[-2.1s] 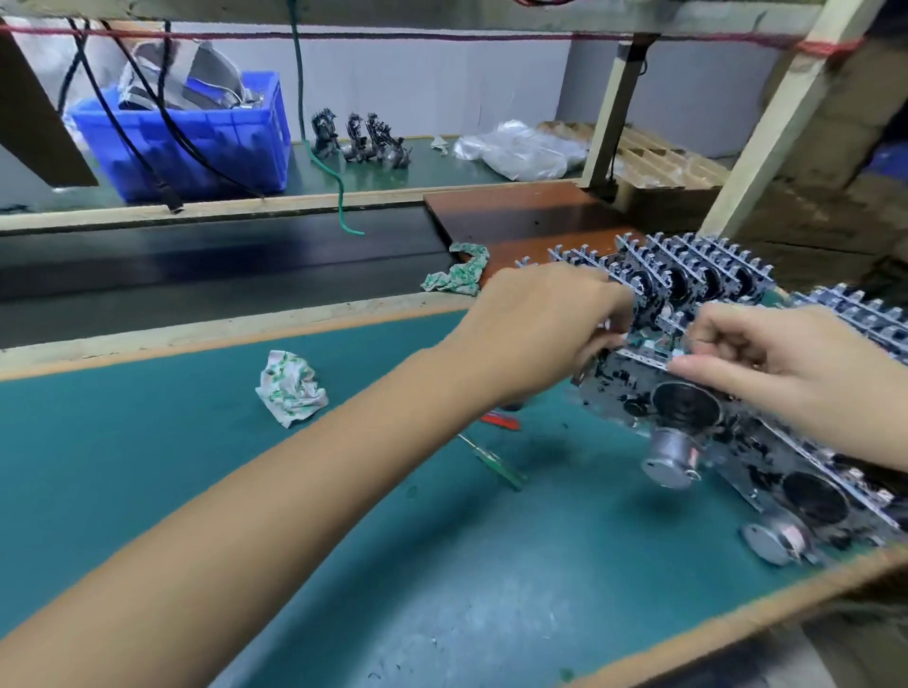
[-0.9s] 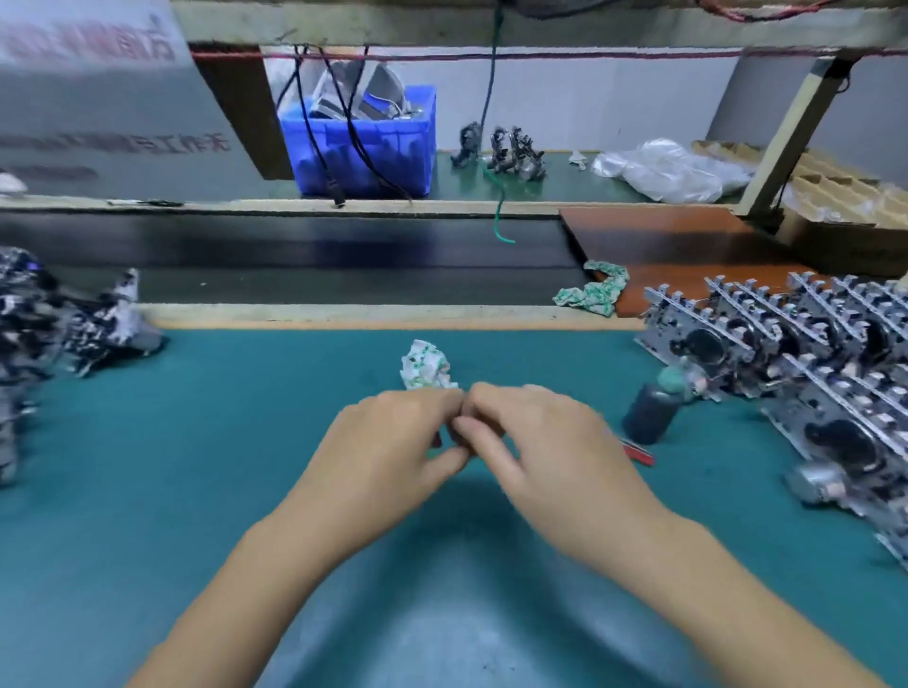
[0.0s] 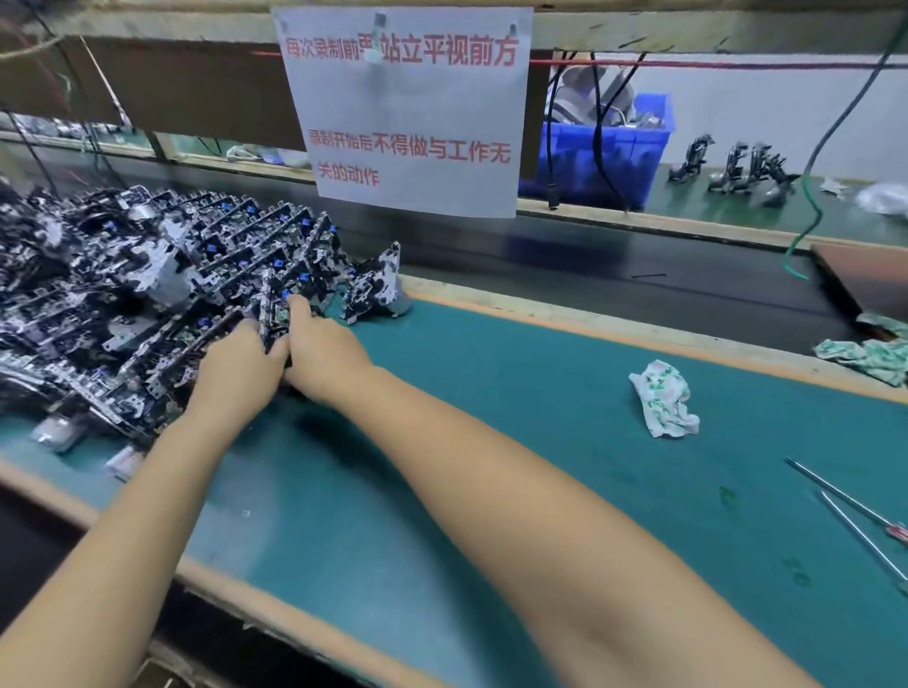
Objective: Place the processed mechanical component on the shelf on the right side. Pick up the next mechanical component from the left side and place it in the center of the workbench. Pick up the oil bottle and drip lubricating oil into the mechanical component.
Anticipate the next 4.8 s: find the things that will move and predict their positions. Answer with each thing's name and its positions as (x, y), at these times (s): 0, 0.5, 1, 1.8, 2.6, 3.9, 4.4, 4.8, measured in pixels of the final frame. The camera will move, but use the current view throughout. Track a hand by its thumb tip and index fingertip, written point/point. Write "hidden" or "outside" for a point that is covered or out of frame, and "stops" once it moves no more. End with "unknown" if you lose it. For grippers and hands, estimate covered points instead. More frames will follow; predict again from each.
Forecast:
metal cassette mechanism: (270, 315) (477, 362) (819, 539) (894, 588) (887, 581) stops
dark oil bottle with green nozzle: outside outside outside outside outside outside (906, 503) (896, 503)
crumpled green-stained white tissue: (664, 399) (664, 399) (664, 399) (664, 399) (664, 399) (794, 438) (801, 441) (802, 455)
left hand: (282, 338)/(259, 355) (461, 390)/(463, 366) (728, 549)/(782, 537) (798, 647)/(819, 477) (792, 641)/(824, 487) (753, 424)/(762, 435) (762, 463)/(774, 452) (782, 471)/(780, 458)
right hand: (293, 362)/(296, 294) (479, 358)/(474, 366) (854, 550)/(819, 567) outside/(897, 515) outside (902, 490)/(893, 471) outside/(886, 478) (891, 485)/(881, 481)

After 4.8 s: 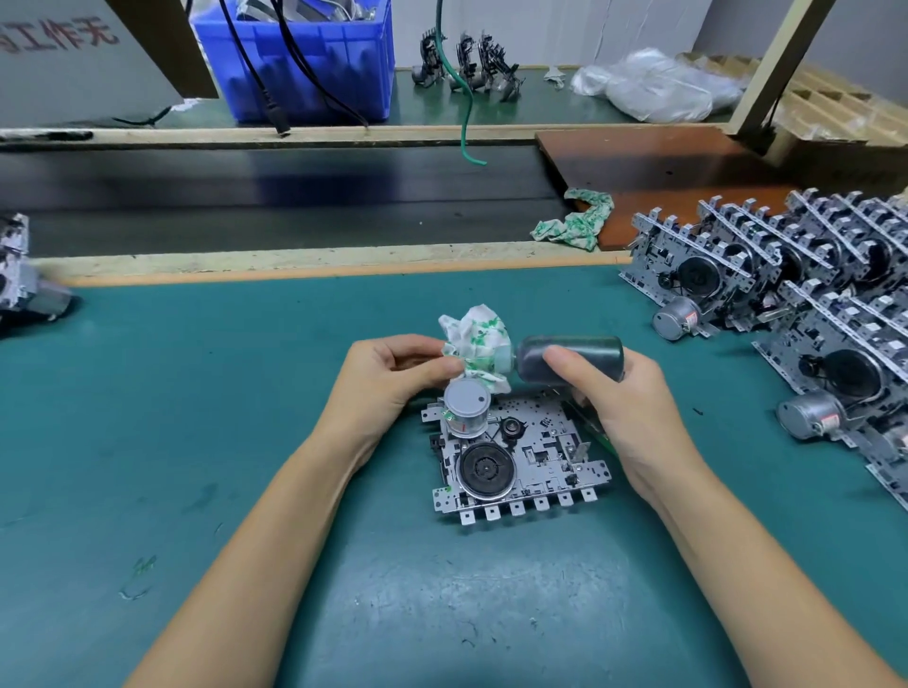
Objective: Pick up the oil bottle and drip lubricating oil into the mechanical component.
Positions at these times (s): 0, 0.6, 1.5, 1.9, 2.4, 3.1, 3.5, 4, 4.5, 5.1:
metal cassette mechanism: (516, 455) (516, 455) (516, 455) (516, 455) (516, 455) (516, 455) (516, 455) (483, 465) stops
dark oil bottle with green nozzle: (567, 360) (570, 360) (591, 354) (588, 355) (569, 360) (588, 348) (628, 333) (547, 442) (539, 437) (537, 436)
crumpled green-stained white tissue: (478, 346) (480, 344) (461, 341) (487, 336) (483, 347) (444, 323) (437, 339) (430, 328) stops
left hand: (464, 368)/(465, 355) (465, 365)/(464, 361) (448, 365)/(443, 359) (458, 359)/(464, 342) (466, 365)/(468, 353) (411, 341)/(426, 331) (421, 342)/(426, 332) (456, 359)/(423, 397) (452, 356)/(416, 399) (451, 355)/(414, 399)
right hand: (545, 350)/(543, 347) (565, 336)/(543, 355) (594, 327)/(587, 350) (587, 324)/(570, 353) (546, 355)/(546, 350) (586, 329)/(567, 339) (623, 320)/(615, 319) (543, 407)/(522, 426) (526, 398)/(520, 423) (521, 401)/(515, 416)

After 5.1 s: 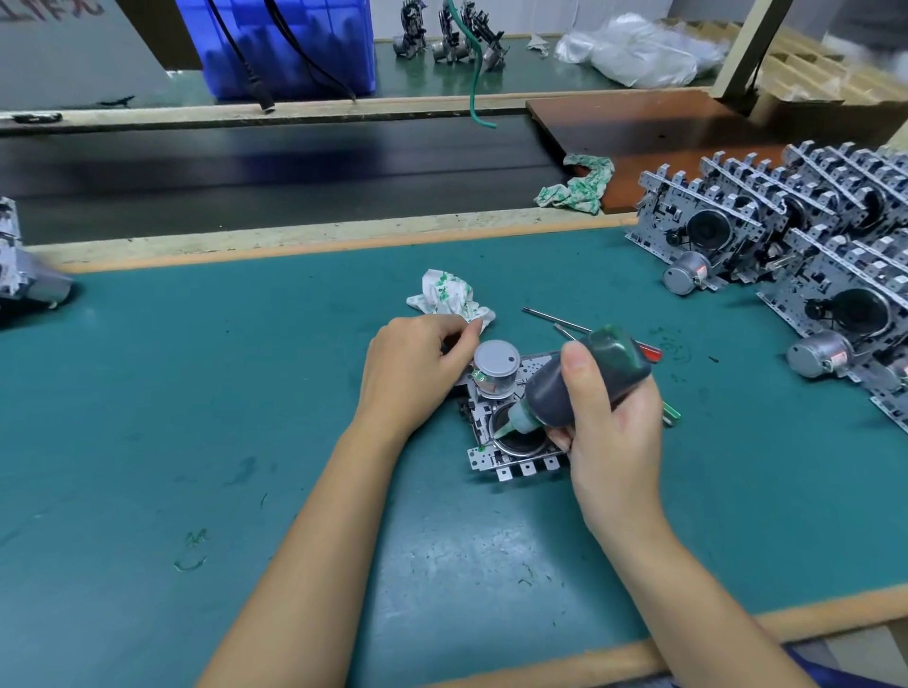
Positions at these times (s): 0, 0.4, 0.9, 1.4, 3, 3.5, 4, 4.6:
metal cassette mechanism: (535, 414) (544, 411) (546, 416) (545, 417) (456, 356) hidden hidden (528, 385)
dark oil bottle with green nozzle: (582, 382) (673, 326) (587, 296) (574, 303) (600, 293) (596, 296) (622, 289) (606, 274)
left hand: (477, 318)/(444, 363) (477, 318)/(442, 361) (479, 321)/(444, 363) (479, 321)/(449, 365) (501, 433)/(487, 456) unknown
right hand: (571, 345)/(555, 367) (693, 280)/(662, 300) (578, 253)/(570, 289) (555, 268)/(556, 291) (599, 253)/(571, 274) (593, 262)/(567, 286) (622, 257)/(589, 268) (579, 277)/(608, 247)

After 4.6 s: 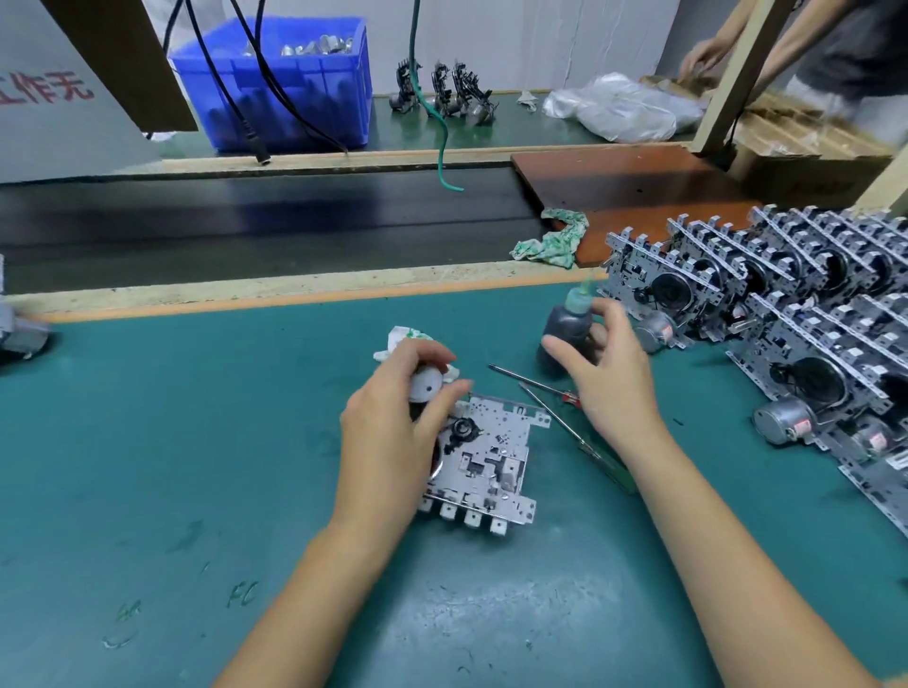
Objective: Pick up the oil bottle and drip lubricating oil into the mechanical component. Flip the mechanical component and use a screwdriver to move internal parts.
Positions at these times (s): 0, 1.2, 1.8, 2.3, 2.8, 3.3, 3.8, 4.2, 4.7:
metal cassette mechanism: (471, 457) (443, 437) (427, 445) (426, 446) (434, 446) (435, 447) (427, 458) (460, 492) (465, 484)
green-handled screwdriver: (582, 443) (582, 443) (538, 406) (562, 453) (595, 516) (598, 514) (537, 410) (558, 411) (558, 411)
red-handled screwdriver: (558, 393) (558, 393) (558, 393) (558, 393) (558, 393) (558, 393) (522, 383) (556, 398) (556, 398)
left hand: (466, 376)/(457, 367) (357, 340)/(515, 381) (377, 374)/(475, 397) (383, 372)/(475, 402) (381, 374)/(475, 406) (392, 370)/(476, 407) (361, 352)/(489, 417) (369, 361)/(470, 464) (481, 560)/(379, 549)
right hand: (541, 337)/(568, 309) (458, 516)/(417, 495) (527, 392)/(538, 400) (465, 442)/(497, 507) (469, 446)/(527, 508) (468, 447)/(547, 505) (523, 409)/(503, 377) (510, 542)/(547, 492) (504, 528)/(558, 517)

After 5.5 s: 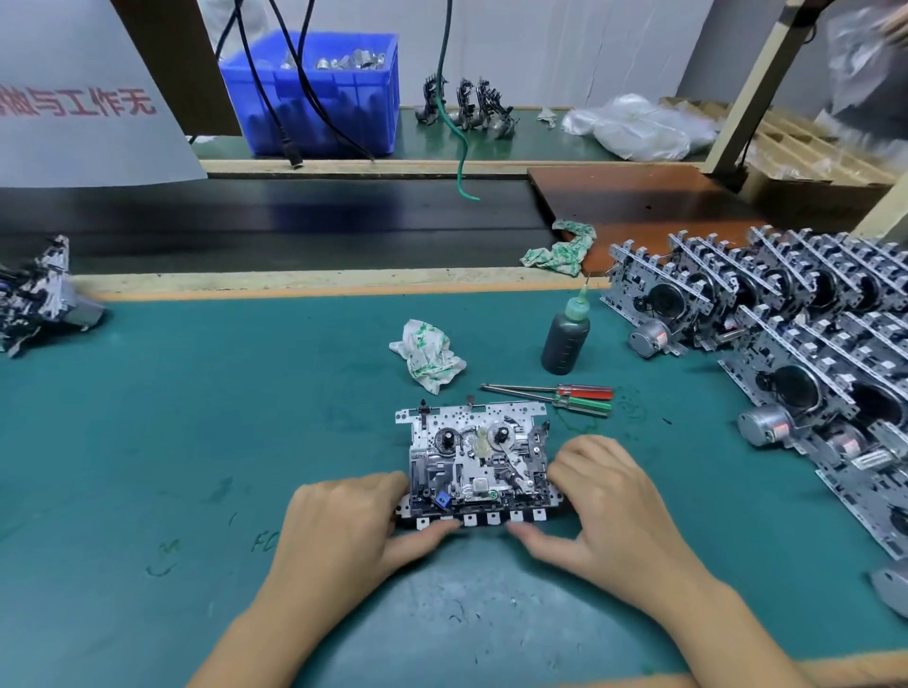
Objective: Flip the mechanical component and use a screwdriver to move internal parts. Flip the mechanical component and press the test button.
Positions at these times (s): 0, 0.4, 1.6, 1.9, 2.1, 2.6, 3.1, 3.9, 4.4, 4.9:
left hand: (458, 525)/(380, 533) (474, 539)/(385, 535) (471, 524)/(384, 540) (482, 552)/(378, 535) (483, 559)/(390, 533) (478, 536)/(388, 545) (435, 414)/(362, 482) (505, 427)/(515, 423) stops
right hand: (506, 514)/(563, 504) (506, 513)/(563, 508) (507, 519)/(568, 509) (512, 506)/(567, 508) (503, 521)/(569, 510) (512, 506)/(570, 524) (521, 403)/(540, 499) (494, 469)/(497, 429) (495, 467)/(497, 427) (541, 446)/(532, 419)

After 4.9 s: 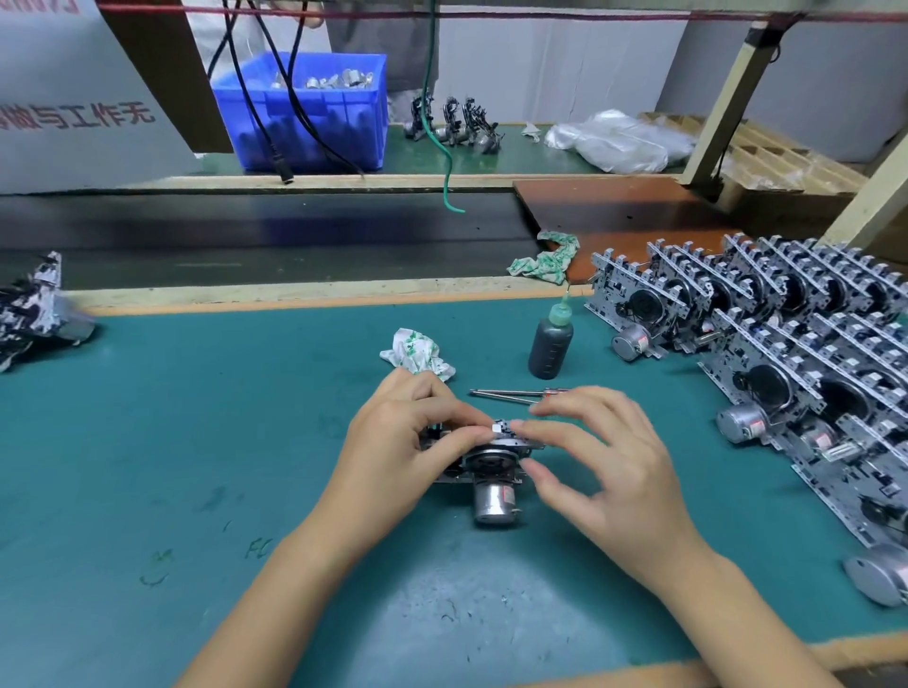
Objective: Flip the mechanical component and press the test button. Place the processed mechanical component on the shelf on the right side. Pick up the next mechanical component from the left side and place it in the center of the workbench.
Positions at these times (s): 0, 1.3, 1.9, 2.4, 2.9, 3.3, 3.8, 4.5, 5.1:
metal cassette mechanism: (475, 460) (477, 458) (717, 389) (710, 387) stops
metal cassette mechanism: hidden hidden hidden hidden outside outside (114, 430) (489, 477) (487, 471)
left hand: (491, 427)/(502, 428) (460, 423)/(459, 422) (714, 333)/(707, 321) (641, 362)/(654, 325) (65, 465)/(75, 441) outside (162, 418)/(156, 386) (490, 573)/(489, 420) (480, 560)/(474, 405)
right hand: (526, 445)/(517, 420) (476, 433)/(520, 441) (706, 357)/(765, 389) (658, 339)/(689, 330) (51, 468)/(60, 434) outside (216, 351)/(214, 366) (565, 445)/(573, 432) (560, 448)/(557, 444)

